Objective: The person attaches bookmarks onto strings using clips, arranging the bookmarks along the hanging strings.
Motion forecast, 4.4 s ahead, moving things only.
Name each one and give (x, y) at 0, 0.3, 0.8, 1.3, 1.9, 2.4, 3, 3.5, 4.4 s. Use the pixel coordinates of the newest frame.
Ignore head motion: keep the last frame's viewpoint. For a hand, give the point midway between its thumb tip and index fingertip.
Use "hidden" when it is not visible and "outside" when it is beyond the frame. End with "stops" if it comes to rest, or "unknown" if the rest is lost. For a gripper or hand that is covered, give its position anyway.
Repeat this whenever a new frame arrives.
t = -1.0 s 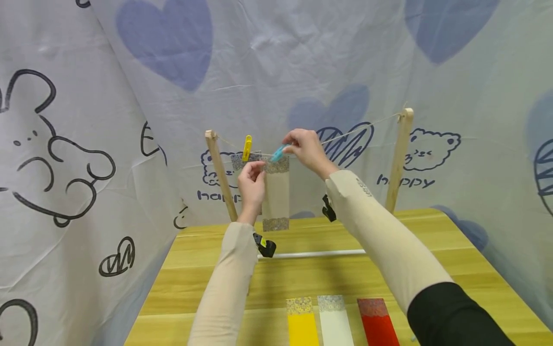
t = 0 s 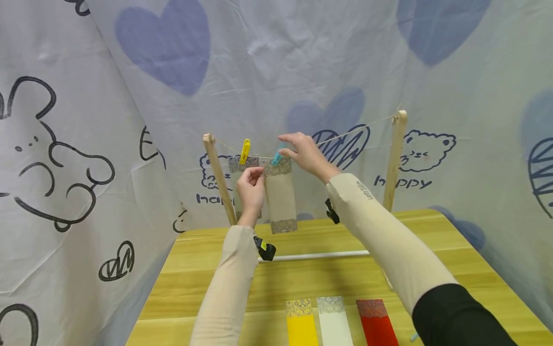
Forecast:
left hand: (262, 172) (257, 174) (258, 182) (267, 196) (275, 224) (278, 246) (291, 274) (301, 303) (303, 318)
right hand: (277, 147) (279, 148) (303, 148) (342, 159) (371, 187) (386, 216) (393, 259) (402, 293) (413, 321)

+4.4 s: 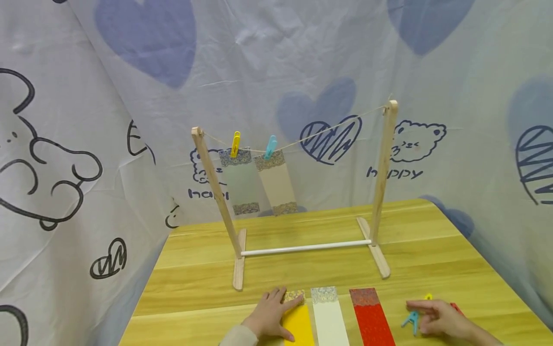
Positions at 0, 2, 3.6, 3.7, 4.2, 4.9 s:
yellow bookmark with lace ends: (299, 324) (298, 322) (294, 316) (295, 314) (302, 303) (314, 284)
light blue clothespin: (411, 321) (403, 298) (403, 291) (402, 288) (401, 273) (392, 256)
left hand: (297, 309) (293, 299) (284, 282) (283, 279) (289, 264) (298, 238)
right hand: (404, 309) (399, 283) (392, 283) (392, 281) (391, 269) (385, 252)

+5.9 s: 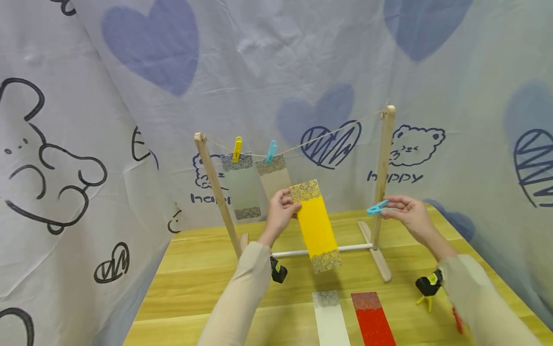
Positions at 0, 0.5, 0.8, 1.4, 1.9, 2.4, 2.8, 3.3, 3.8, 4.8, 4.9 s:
yellow bookmark with lace ends: (315, 226) (314, 209) (315, 205) (312, 197) (312, 196) (313, 196) (309, 194) stops
light blue clothespin: (378, 208) (362, 177) (353, 163) (332, 136) (310, 133) (306, 143) (305, 146) stops
left hand: (295, 196) (294, 183) (293, 179) (290, 172) (290, 171) stops
right hand: (374, 204) (360, 173) (351, 160) (331, 135) (310, 131) (307, 141) (306, 143) stops

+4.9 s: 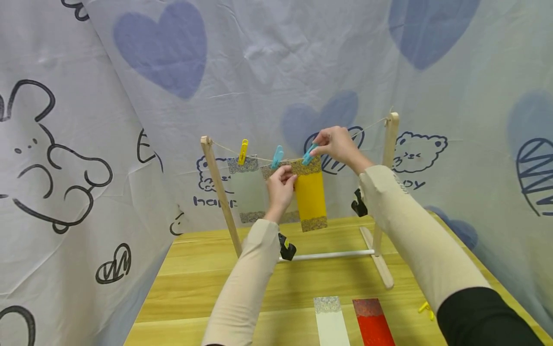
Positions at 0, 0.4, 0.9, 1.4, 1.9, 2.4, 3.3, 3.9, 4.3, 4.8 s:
left hand: (292, 171) (292, 172) (290, 173) (289, 179) (292, 195) (291, 212) (311, 258) (323, 288) (327, 305) (330, 312)
right hand: (308, 151) (307, 151) (307, 147) (322, 141) (353, 154) (370, 183) (394, 239) (410, 268) (412, 283) (413, 294)

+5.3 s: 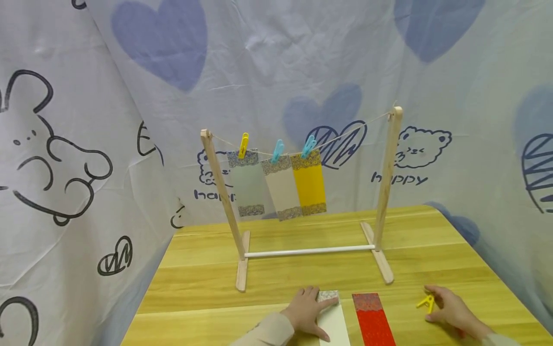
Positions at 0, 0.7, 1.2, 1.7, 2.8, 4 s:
white bookmark with lace ends: (334, 323) (334, 323) (333, 322) (333, 320) (332, 315) (335, 304)
yellow clothespin: (426, 303) (425, 297) (424, 294) (427, 291) hidden (424, 274)
left hand: (330, 312) (326, 305) (328, 302) (328, 302) (322, 287) (322, 263)
right hand: (415, 296) (414, 293) (413, 290) (411, 285) unknown

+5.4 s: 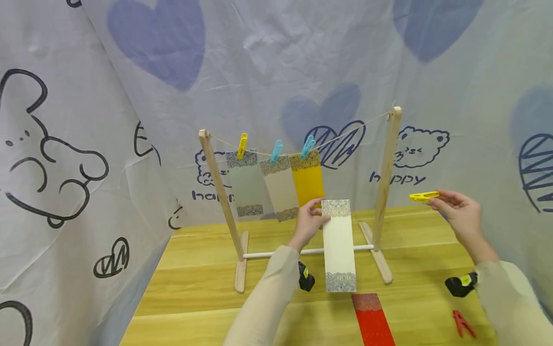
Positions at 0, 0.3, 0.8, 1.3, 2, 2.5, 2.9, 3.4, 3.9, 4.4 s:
white bookmark with lace ends: (339, 246) (342, 235) (343, 217) (340, 206) (339, 198) (338, 196) (341, 192) (339, 188) stops
yellow clothespin: (424, 196) (425, 168) (396, 131) (357, 124) (344, 132) (340, 140) stops
left hand: (324, 205) (324, 193) (325, 178) (321, 172) (320, 166) (318, 164) (321, 160) (320, 158) stops
right hand: (423, 194) (422, 167) (395, 131) (358, 123) (342, 126) (339, 134) stops

